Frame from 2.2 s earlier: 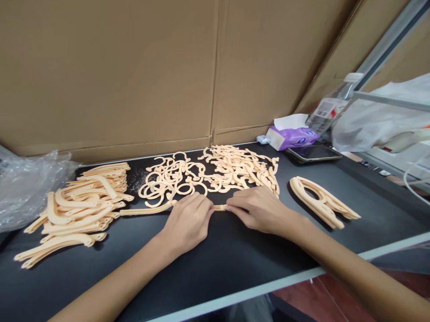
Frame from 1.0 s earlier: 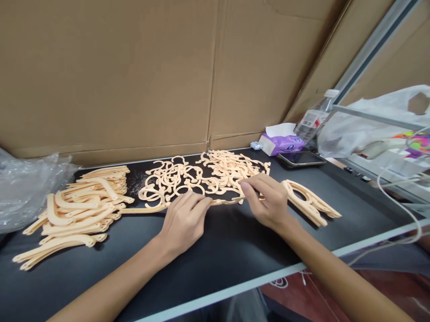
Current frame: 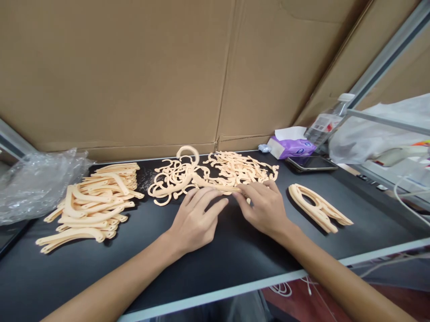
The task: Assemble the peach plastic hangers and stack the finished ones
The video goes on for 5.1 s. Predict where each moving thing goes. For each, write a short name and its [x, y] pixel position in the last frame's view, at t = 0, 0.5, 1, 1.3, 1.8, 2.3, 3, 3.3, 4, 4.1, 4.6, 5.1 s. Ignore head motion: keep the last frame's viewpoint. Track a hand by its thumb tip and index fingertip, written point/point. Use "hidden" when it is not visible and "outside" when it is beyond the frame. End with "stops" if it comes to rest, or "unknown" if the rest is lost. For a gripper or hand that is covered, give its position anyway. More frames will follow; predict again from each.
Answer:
peach folding plastic hanger: [200, 182] [209, 158] [205, 171] [199, 167] [226, 181] [244, 187] [262, 171] [261, 171] [242, 189] [240, 189] [235, 192] [228, 193]
small peach hanger end piece: hidden hidden hidden hidden hidden hidden hidden hidden [172, 219] [171, 218] [178, 219] [185, 219]
left hand: [214, 209]/[229, 202] [199, 179]/[208, 186] [181, 168]/[190, 182] [179, 171]/[191, 180] [207, 183]/[221, 198] [219, 188]/[227, 201] [250, 213]/[253, 206] [259, 220]/[254, 214] [166, 246]/[175, 243] [169, 236]/[171, 227] [182, 213]/[185, 215] [192, 222]/[186, 227]
right hand: [237, 191]/[237, 191] [248, 184]/[248, 185] [246, 184]/[247, 184] [236, 205]/[236, 208] [231, 204]/[219, 183] [246, 195]/[233, 193] [272, 167]/[263, 168] [273, 168]/[265, 168] [251, 182]/[244, 187] [250, 182]/[243, 187] [245, 182]/[235, 188] [243, 181]/[234, 191]

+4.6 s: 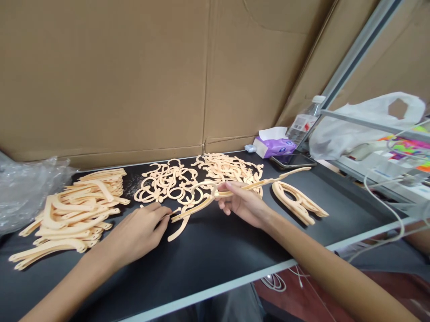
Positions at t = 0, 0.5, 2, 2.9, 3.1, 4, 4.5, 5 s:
peach folding plastic hanger: [216, 193] [211, 194] [213, 182] [210, 186] stops
small peach hanger end piece: [164, 223] [171, 223] [165, 211] [167, 221] [167, 222] [169, 221] [170, 221] hidden
left hand: [168, 216]/[171, 219] [178, 225]/[172, 230] [163, 213]/[167, 214] [167, 221]/[169, 228] [168, 222]/[165, 234] [169, 221]/[168, 229] [170, 222]/[176, 224] [166, 220]/[172, 222]
right hand: [225, 183]/[217, 189] [223, 182]/[216, 192] [187, 195]/[187, 200] [185, 201]/[188, 206] stops

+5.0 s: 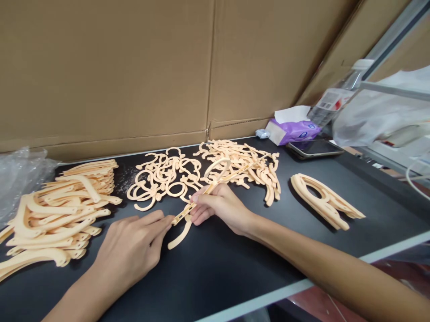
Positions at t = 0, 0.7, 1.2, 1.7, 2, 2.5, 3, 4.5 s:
peach folding plastic hanger: [216, 182] [217, 182] [226, 177] [235, 192] [232, 189] [228, 190] [225, 186] [183, 163]
small peach hanger end piece: hidden hidden [155, 209] [111, 238] [111, 236] [98, 217] [79, 233] [73, 210]
left hand: [164, 225]/[172, 225] [163, 222]/[169, 220] [156, 212]/[159, 202] [176, 231]/[178, 224] [175, 230]/[180, 222] [172, 216]/[181, 219] [170, 218]/[185, 207] [136, 190]/[144, 185]
right hand: [190, 200]/[191, 205] [192, 198]/[189, 202] [199, 186]/[197, 191] [192, 198]/[190, 201] [192, 200]/[185, 204] [189, 203]/[181, 208] [188, 206]/[181, 214] [212, 168]/[205, 167]

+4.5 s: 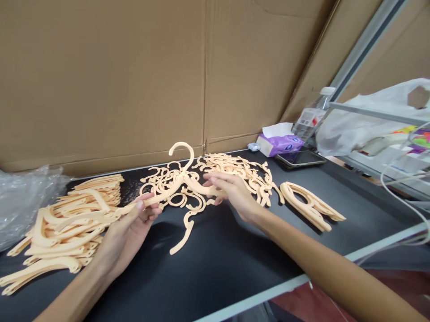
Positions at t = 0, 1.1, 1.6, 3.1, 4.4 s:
peach folding plastic hanger: [183, 175] [182, 189] [181, 180] [176, 176] [181, 234]
small peach hanger end piece: [94, 216] [146, 199] hidden hidden hidden
left hand: [144, 200]/[151, 195] [150, 205]/[160, 205] [146, 200]/[154, 200] [138, 203]/[137, 199] [159, 214]/[160, 207]
right hand: [208, 179]/[203, 178] [210, 187]/[210, 194] [207, 183]/[210, 191] [206, 185]/[205, 187] [197, 205]/[201, 203]

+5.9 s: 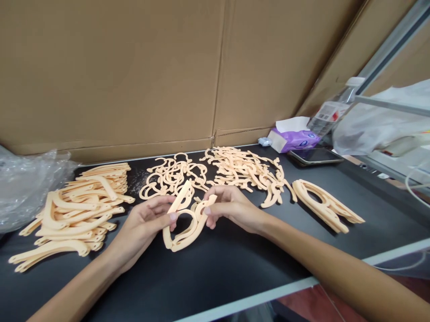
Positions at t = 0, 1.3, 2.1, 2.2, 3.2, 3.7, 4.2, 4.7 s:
peach folding plastic hanger: [184, 225] [177, 239] [231, 234] [229, 234] [280, 228] [328, 199] [323, 197] [322, 197]
left hand: [180, 215]/[179, 201] [181, 221]/[182, 211] [185, 233]/[195, 231] [184, 232]/[194, 229] stops
right hand: [202, 214]/[205, 205] [198, 255]/[189, 209] [247, 255]/[243, 224] [248, 254]/[243, 224] [297, 245]/[300, 225] [332, 206]/[340, 200] [318, 208]/[334, 192] [322, 209]/[337, 193]

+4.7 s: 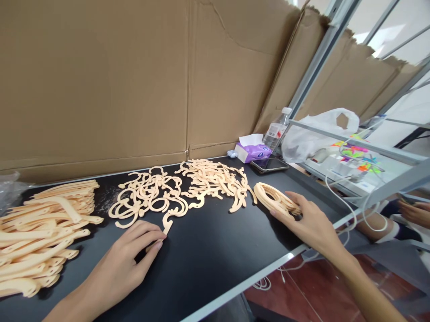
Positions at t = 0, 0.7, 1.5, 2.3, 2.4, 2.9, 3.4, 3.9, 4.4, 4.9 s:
small peach hanger end piece: [167, 225] [167, 227] [160, 226] [177, 232] [178, 231] [180, 226] [180, 227] hidden hidden hidden
long peach hanger arm: hidden hidden hidden hidden hidden [52, 259] [37, 263] [39, 260] [111, 248] [142, 234]
left hand: [158, 244]/[167, 240] [159, 243]/[167, 241] [150, 237]/[159, 236] [132, 233]/[148, 222] [111, 235]/[123, 224] [73, 247]/[70, 245] [57, 260]/[64, 251] [64, 254]/[66, 246] [128, 246]/[132, 239] [164, 236]/[169, 235]
right hand: [275, 208]/[285, 195] [277, 204]/[286, 189] [174, 214]/[170, 214] [174, 221]/[168, 221] [176, 218]/[170, 220] [179, 208]/[180, 215] [176, 213]/[177, 216] [177, 219]/[173, 218] [168, 223]/[159, 207] [170, 220]/[168, 223]

